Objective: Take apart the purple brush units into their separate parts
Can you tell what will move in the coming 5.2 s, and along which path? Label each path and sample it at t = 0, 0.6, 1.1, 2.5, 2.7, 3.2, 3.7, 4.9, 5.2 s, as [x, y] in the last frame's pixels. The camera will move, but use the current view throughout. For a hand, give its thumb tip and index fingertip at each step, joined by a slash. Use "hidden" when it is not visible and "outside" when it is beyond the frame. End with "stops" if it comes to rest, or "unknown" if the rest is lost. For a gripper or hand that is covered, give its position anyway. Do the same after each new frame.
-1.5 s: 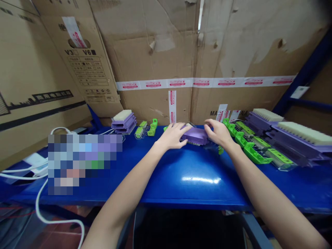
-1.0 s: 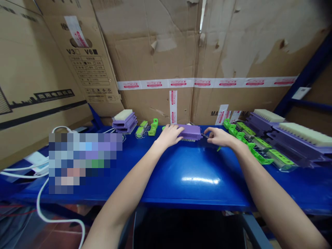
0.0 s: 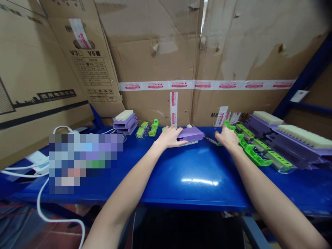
purple brush body: [189, 135] [187, 136] [191, 138] [191, 141] [191, 140] [192, 140] [200, 143] [193, 149] [179, 149]
left hand: [188, 142]/[182, 131] [187, 138]/[180, 134] [187, 147]/[186, 129] [189, 136]/[184, 140] [189, 135]/[184, 140] [191, 146]/[190, 136] [198, 153]/[201, 141] [206, 176]/[198, 155] [191, 168]/[188, 153]

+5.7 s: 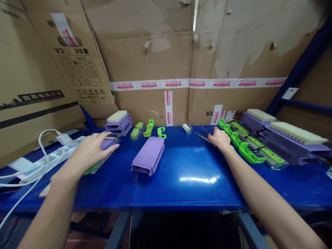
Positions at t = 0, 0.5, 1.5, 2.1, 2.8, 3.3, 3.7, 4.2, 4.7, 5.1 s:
purple brush body: [148, 155] [148, 155] [154, 150] [105, 150] [104, 150] [100, 151] stops
purple brush unit with green end: [104, 149] [100, 142] [189, 150] [189, 150] [189, 150] [192, 149] [187, 142] [184, 138] [184, 140] [185, 145]
clear plastic cap: [115, 139] [116, 129] [197, 136] [197, 136] [197, 136] [197, 136] [202, 141] [197, 136] [201, 139] [203, 141]
left hand: [118, 144]/[114, 134] [112, 140]/[100, 125] [163, 152]/[158, 145] [109, 149]/[105, 141] [118, 144]/[111, 141] [203, 155]/[187, 141] [185, 150]/[185, 133] [182, 146]/[182, 128] [167, 127]/[168, 123] [163, 136]/[164, 134]
right hand: [210, 134]/[213, 130] [210, 134]/[213, 130] [210, 134]/[214, 130] [210, 134]/[213, 130] [210, 134]/[213, 130] [212, 134]/[208, 131] [206, 129]/[205, 127] [193, 129]/[191, 129] [194, 131]/[193, 136] [193, 133]/[192, 137]

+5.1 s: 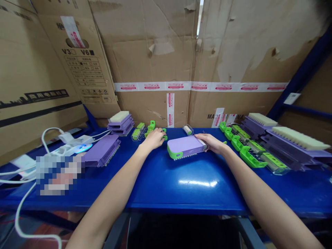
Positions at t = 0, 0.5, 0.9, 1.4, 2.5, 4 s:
green end cap: [164, 134] [166, 133] [165, 134] [155, 143] [148, 140] [145, 141]
left hand: [164, 137]/[165, 136] [165, 135]/[165, 136] [165, 141]/[165, 139] [148, 147]/[154, 148] [150, 141]/[152, 137] [184, 132]/[185, 128]

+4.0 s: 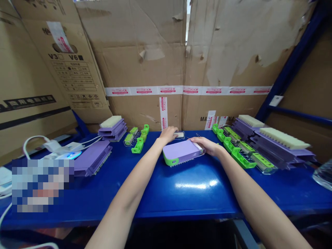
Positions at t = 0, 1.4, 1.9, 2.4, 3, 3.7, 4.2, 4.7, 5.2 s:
purple brush unit with green end: [183, 152] [182, 151] [182, 151] [181, 151] [179, 150] [176, 138] [171, 131] stops
clear cap with white insert: [179, 135] [119, 164] [124, 150] [124, 149] [124, 147] [121, 149] stops
clear plastic cap: [200, 148] [200, 147] [200, 147] [200, 147] [197, 147] [188, 139] [184, 130] hidden hidden
left hand: [177, 135]/[178, 132] [120, 172]/[122, 161] [122, 157]/[125, 149] [121, 154]/[124, 147] [123, 152]/[126, 144] [173, 142]/[171, 134] [171, 138]/[173, 129] [174, 140]/[175, 136] [170, 140]/[172, 134]
right hand: [190, 140]/[186, 141] [190, 140]/[186, 140] [190, 140]/[186, 141] [190, 140]/[186, 141] [188, 139]/[186, 141] [206, 130]/[207, 129] [205, 135]/[207, 132] [181, 139]/[180, 130] [182, 137]/[182, 135]

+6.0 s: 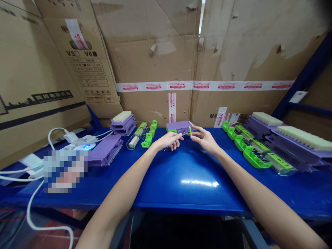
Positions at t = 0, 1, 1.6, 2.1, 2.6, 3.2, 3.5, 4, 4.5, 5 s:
small green plate: [190, 132] [183, 134] [134, 136] [133, 138] stops
metal spring: [183, 135] [183, 153] [183, 153] [183, 153] [189, 145] [133, 152] [130, 156] [136, 149] [137, 147] [134, 152]
left hand: [183, 134]/[183, 141] [185, 140]/[188, 125] [129, 141]/[138, 128] [148, 137]/[150, 129] [187, 156]/[184, 154] [134, 154]/[130, 153] [130, 160]/[127, 160] [136, 153]/[132, 154] [137, 149]/[132, 148] [167, 132]/[163, 128]
right hand: [190, 137]/[190, 127] [187, 138]/[184, 133] [188, 139]/[184, 136] [190, 136]/[187, 134] [196, 135]/[193, 134] stops

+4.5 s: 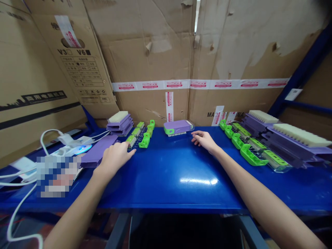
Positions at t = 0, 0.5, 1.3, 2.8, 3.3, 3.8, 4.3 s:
purple brush unit with green end: [177, 127] [177, 127] [181, 132] [178, 133] [176, 135] stops
clear plastic cap: [190, 125] [190, 125] [194, 131] [198, 134] [195, 137] stops
left hand: [134, 149]/[129, 149] [164, 132]/[160, 128] [169, 137]/[175, 132] [178, 140]/[174, 127] [180, 146]/[173, 128] [179, 139]/[173, 128] [182, 139]/[177, 128]
right hand: [194, 136]/[191, 134] [193, 136]/[191, 134] [195, 130]/[197, 127] [198, 127]/[203, 125] [195, 131]/[200, 123] [195, 136]/[197, 129] [206, 140]/[206, 137]

